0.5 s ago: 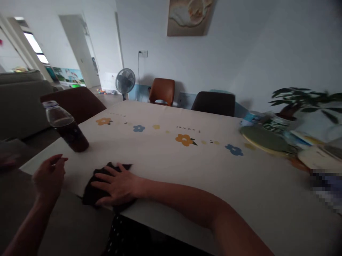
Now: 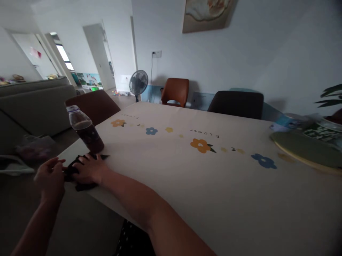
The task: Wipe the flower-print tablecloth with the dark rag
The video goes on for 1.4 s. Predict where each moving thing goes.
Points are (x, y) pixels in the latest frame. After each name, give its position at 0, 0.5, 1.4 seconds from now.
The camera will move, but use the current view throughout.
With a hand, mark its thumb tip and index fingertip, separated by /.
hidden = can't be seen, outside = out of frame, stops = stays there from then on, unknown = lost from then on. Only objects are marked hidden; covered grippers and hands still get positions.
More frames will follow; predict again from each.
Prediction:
dark rag: (85, 172) (135, 174) (118, 142)
left hand: (61, 165)/(60, 158) (102, 140)/(83, 134) (97, 140)/(82, 138)
right hand: (67, 176)/(72, 166) (126, 179)/(123, 167) (108, 141)/(111, 135)

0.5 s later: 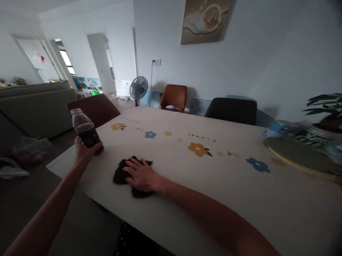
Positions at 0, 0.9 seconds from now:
dark rag: (134, 176) (118, 144)
right hand: (126, 181)/(123, 169) (108, 144)/(112, 138)

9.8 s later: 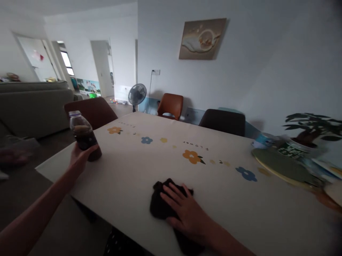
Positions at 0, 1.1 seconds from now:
dark rag: (174, 212) (236, 186)
right hand: (166, 221)/(159, 195) (220, 174)/(224, 167)

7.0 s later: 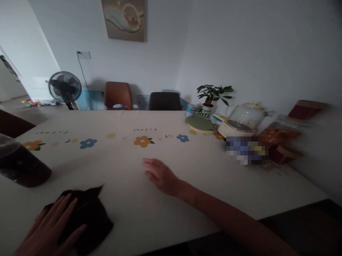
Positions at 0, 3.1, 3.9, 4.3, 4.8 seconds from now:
dark rag: (79, 219) (164, 121) (211, 147) (214, 148) (187, 150)
left hand: (81, 220)/(79, 196) (169, 121)/(165, 119) (221, 150)/(218, 144) (226, 150)/(220, 144) (193, 148)/(189, 142)

